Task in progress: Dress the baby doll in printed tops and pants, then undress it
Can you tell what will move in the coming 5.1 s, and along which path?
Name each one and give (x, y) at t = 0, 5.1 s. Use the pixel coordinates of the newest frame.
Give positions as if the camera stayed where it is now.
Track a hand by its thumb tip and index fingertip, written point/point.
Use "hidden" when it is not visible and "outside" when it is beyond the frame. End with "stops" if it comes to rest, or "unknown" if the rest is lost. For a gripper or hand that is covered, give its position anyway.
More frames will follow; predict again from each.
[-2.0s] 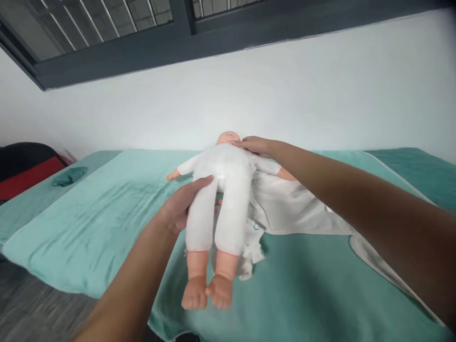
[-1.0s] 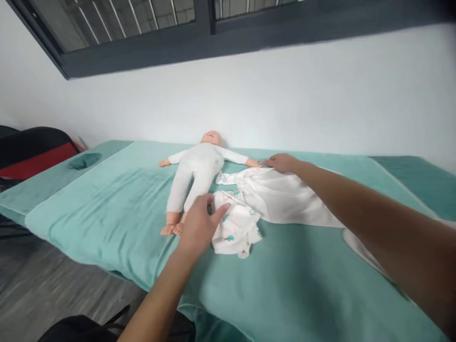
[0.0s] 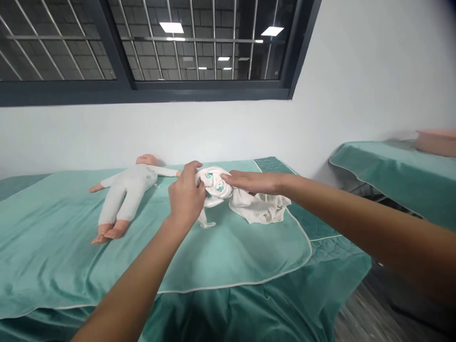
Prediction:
white printed baby top: (241, 198) (238, 181)
white printed baby pants: (265, 208) (255, 193)
left hand: (197, 181)/(197, 167) (229, 192)/(229, 189)

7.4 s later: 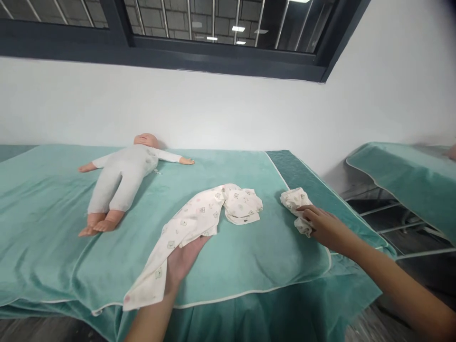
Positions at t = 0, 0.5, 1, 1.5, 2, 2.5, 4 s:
white printed baby top: (196, 219) (190, 225) (198, 201) (227, 208) (238, 188) (228, 195) (215, 193)
white printed baby pants: (299, 206) (308, 219) stops
right hand: (314, 227)/(300, 220) (228, 214)/(215, 204) (233, 177)/(229, 180) (234, 162)/(225, 161) (267, 153)/(254, 150) (310, 166)/(291, 162) (223, 175)/(228, 164)

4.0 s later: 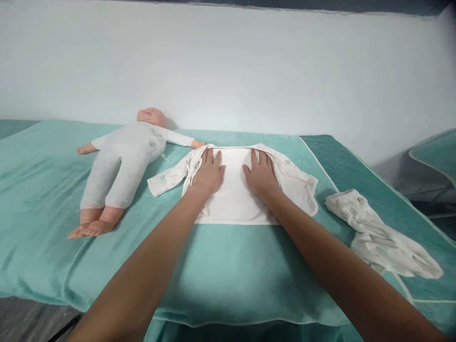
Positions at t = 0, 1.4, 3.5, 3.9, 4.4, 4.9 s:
white printed baby top: (234, 187) (239, 185) (236, 184) (232, 187) (249, 185) (244, 188)
left hand: (223, 167)/(218, 152) (228, 180)/(222, 165) (191, 153)/(190, 158) (215, 162)/(214, 165) (225, 218)/(225, 199) (206, 218)/(225, 205)
right hand: (246, 165)/(253, 150) (238, 174)/(242, 164) (248, 178)/(244, 170) (237, 172)/(232, 162) (211, 169)/(218, 158) (236, 158)/(239, 165)

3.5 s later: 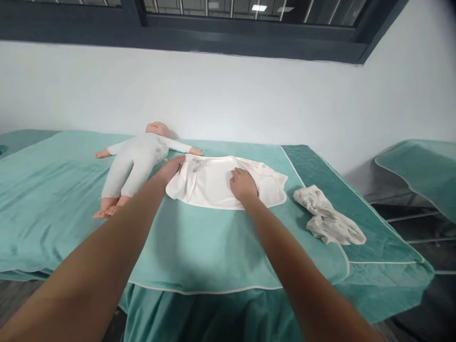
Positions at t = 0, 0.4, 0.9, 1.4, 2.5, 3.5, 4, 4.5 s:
white printed baby top: (224, 182) (221, 185) (234, 182) (230, 185) stops
left hand: (188, 157)/(188, 160) (206, 163)/(206, 165) (213, 204)/(213, 191) (198, 205)/(213, 195) (193, 187)/(195, 196) (183, 188)/(182, 193) (172, 196)/(160, 187) (182, 193)/(181, 185)
right hand: (234, 177)/(231, 171) (225, 172)/(222, 165) (204, 169)/(210, 162) (224, 161)/(226, 167) (210, 160)/(211, 151) unknown

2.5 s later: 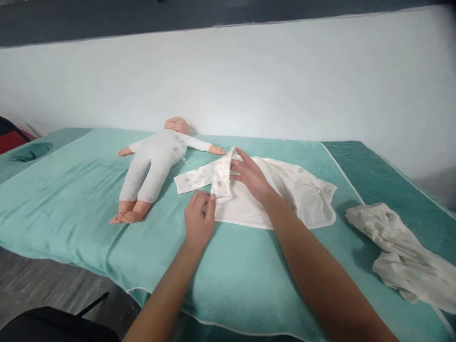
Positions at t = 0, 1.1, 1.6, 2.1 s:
left hand: (213, 197)/(215, 207) (202, 196)/(201, 201) (189, 205)/(176, 195) (201, 204)/(199, 194)

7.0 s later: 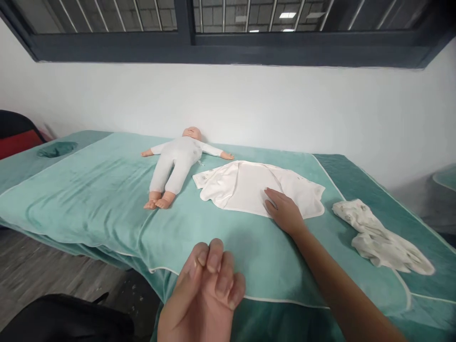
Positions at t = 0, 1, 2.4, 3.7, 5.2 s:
baby doll with white cloth body: (180, 154) (181, 158) (261, 176) (273, 182) (268, 182)
white printed baby top: (256, 188) (256, 188) (256, 188) (243, 191) (244, 191)
right hand: (268, 201)/(264, 192) (191, 137)/(203, 137) (262, 149)/(267, 142) (234, 167)/(238, 166) (289, 161)/(289, 171)

